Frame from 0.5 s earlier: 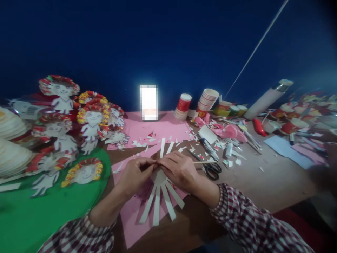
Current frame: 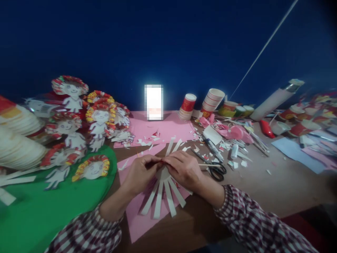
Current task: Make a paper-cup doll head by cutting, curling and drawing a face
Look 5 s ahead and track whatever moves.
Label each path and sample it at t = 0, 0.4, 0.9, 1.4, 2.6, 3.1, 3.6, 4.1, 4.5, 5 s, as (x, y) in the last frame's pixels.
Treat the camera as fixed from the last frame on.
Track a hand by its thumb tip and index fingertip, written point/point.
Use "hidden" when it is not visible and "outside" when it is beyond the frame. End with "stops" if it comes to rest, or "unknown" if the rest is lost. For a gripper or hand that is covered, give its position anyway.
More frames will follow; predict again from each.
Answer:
white paper cup cut into radiating strips: (164, 173) (163, 169) (157, 172) (159, 176) stops
left hand: (163, 163)/(165, 162) (160, 159)/(161, 156) (153, 153)/(155, 161) (154, 160)/(155, 163) (119, 139)/(118, 142) (110, 130)/(110, 132) (107, 129)/(108, 129) (116, 141)/(118, 144) (112, 134)/(114, 134) (116, 132)/(118, 134)
right hand: (168, 164)/(163, 161) (172, 164)/(164, 158) (181, 149)/(176, 144) (180, 148)/(177, 144) (179, 150)/(175, 148) stops

